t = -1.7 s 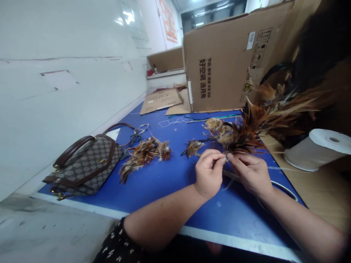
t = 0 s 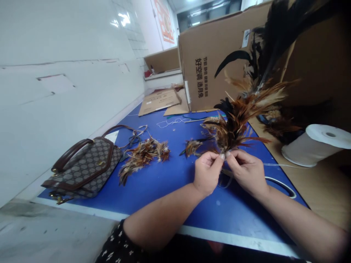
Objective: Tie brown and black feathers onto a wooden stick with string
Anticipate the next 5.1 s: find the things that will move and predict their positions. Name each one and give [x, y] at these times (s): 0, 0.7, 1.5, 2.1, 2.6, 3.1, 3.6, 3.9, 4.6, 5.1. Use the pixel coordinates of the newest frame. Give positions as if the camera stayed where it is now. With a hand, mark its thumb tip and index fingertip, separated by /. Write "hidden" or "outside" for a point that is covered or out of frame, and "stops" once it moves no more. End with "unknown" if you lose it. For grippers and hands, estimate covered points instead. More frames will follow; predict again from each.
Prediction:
stick with brown and black feathers: [246, 106] [242, 105] [254, 107] [261, 113] [263, 114] [245, 104] [240, 100] [251, 98] [247, 105] [239, 104]
left hand: [225, 155]/[222, 161] [225, 155]/[222, 162] [225, 155]/[223, 161] [222, 157]/[223, 160] [222, 159]/[225, 160] [225, 156]/[224, 158] [229, 158]/[230, 162] [226, 161]/[230, 166] [224, 156]/[225, 161] [226, 156]/[227, 163]

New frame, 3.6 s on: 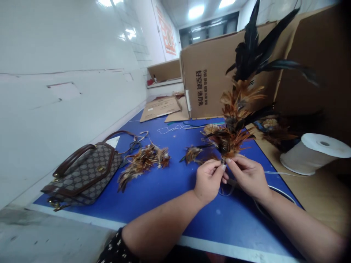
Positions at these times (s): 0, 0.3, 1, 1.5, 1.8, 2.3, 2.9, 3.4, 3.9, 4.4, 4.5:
stick with brown and black feathers: [237, 110] [247, 108] [244, 115] [236, 114] [248, 115] [249, 114] [236, 115] [231, 114] [222, 117] [231, 113] [237, 113]
left hand: [228, 165]/[229, 169] [225, 168]/[229, 173] [223, 163]/[224, 168] [225, 163]/[226, 170] [221, 161]/[222, 172] [219, 161]/[223, 170] [225, 164]/[227, 170] [228, 165]/[223, 172] [227, 165]/[221, 168] [226, 166]/[221, 170] [225, 167]/[221, 171]

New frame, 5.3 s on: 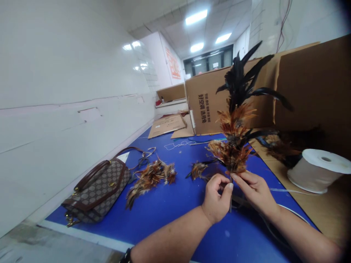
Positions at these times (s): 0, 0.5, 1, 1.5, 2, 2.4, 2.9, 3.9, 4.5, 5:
stick with brown and black feathers: [235, 130] [238, 128] [241, 129] [239, 129] [239, 131] [237, 132] [233, 133] [225, 135] [229, 132] [230, 134]
small grey-brown feather tuft: [197, 170] [197, 170] [197, 170] [200, 169] [194, 168] [190, 168] [210, 159] [220, 171] [218, 169] hidden
white string: [282, 190] [287, 190] [286, 191] [290, 191] [286, 191] [284, 191] [282, 191] [279, 190] [279, 191] [276, 191]
left hand: [232, 185]/[232, 186] [228, 179]/[231, 187] [191, 162]/[191, 165] [192, 165]/[196, 166] [189, 158]/[187, 162] [192, 171]/[191, 172] [216, 169]/[212, 169] [235, 183]/[228, 184] [233, 180]/[229, 185] [231, 181]/[229, 186]
right hand: [232, 177]/[232, 185] [238, 172]/[238, 181] [239, 170]/[239, 178] [238, 170]/[234, 174] [238, 171]/[240, 180] [237, 171]/[240, 182] unknown

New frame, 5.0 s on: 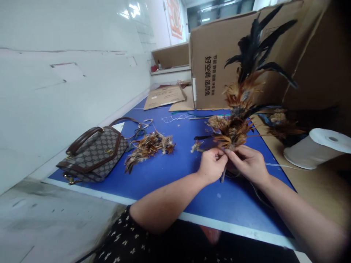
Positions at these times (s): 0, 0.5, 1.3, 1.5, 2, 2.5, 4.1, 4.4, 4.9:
stick with brown and black feathers: [240, 106] [239, 106] [260, 101] [256, 100] [245, 101] [247, 103] [254, 107] [260, 106] [268, 100]
white string: [277, 165] [280, 165] [285, 166] [283, 166] [280, 165] [279, 165] hidden hidden [286, 165]
left hand: [231, 155]/[227, 159] [231, 154]/[230, 156] [236, 154]/[232, 160] [236, 153]/[231, 159] [231, 150]/[228, 156] [228, 150]/[227, 156] [185, 131]/[183, 133] [165, 144]/[160, 144] [160, 138]/[159, 139]
right hand: [227, 152]/[230, 158] [232, 152]/[232, 152] [236, 151]/[240, 161] [234, 149]/[237, 160] [232, 149]/[230, 156] [229, 151]/[228, 157] [240, 144]/[243, 147] stops

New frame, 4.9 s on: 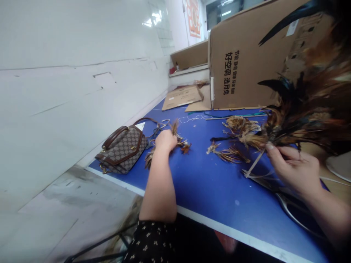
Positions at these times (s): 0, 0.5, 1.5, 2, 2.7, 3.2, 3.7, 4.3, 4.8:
stick with brown and black feathers: [304, 99] [274, 106] [253, 112] [249, 109] [255, 110] [262, 107] [276, 108] [282, 111] [280, 110]
small brown feather tuft: [175, 129] [245, 139] [244, 142] hidden hidden hidden hidden hidden hidden
white string: [331, 180] [320, 177] [320, 176] [321, 177] [321, 177] [324, 177] [323, 177] [325, 178] [320, 175]
left hand: [176, 138]/[175, 139] [247, 156]/[242, 161] [256, 159]/[245, 160] [253, 158]/[244, 161] [252, 157]/[246, 162] [256, 163]/[249, 160] [257, 161]/[251, 162] [256, 164]/[253, 164] [251, 159]/[254, 168]
right hand: [267, 147]/[267, 154] [253, 155]/[253, 164] [252, 157]/[254, 169] [254, 159]/[252, 167] [253, 160]/[251, 168] [256, 157]/[255, 168] [255, 156]/[253, 167] [255, 159]/[252, 167] [252, 155]/[251, 165]

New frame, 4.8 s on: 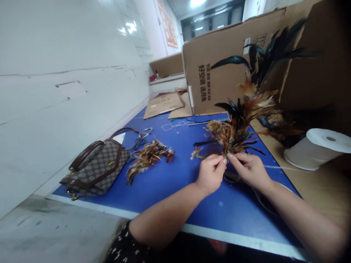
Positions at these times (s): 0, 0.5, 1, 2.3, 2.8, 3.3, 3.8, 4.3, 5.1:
stick with brown and black feathers: [244, 115] [240, 114] [248, 113] [243, 106] [250, 109] [249, 103] [238, 100] [228, 105] [240, 105]
white string: [277, 167] [277, 165] [279, 163] [271, 164] [271, 164] [270, 165] [272, 164] stops
left hand: [227, 160]/[230, 168] [225, 159]/[232, 164] [227, 157]/[230, 168] [225, 156]/[225, 166] [223, 156]/[225, 164] [221, 154]/[224, 161] [222, 154]/[227, 160] [221, 150]/[223, 156] [225, 154]/[226, 162]
right hand: [227, 157]/[228, 165] [224, 156]/[227, 167] [229, 156]/[233, 168] [229, 159]/[230, 167] [226, 158]/[226, 161] [224, 158]/[225, 158] [233, 156]/[234, 160] [225, 154]/[227, 156] [228, 153]/[229, 157]

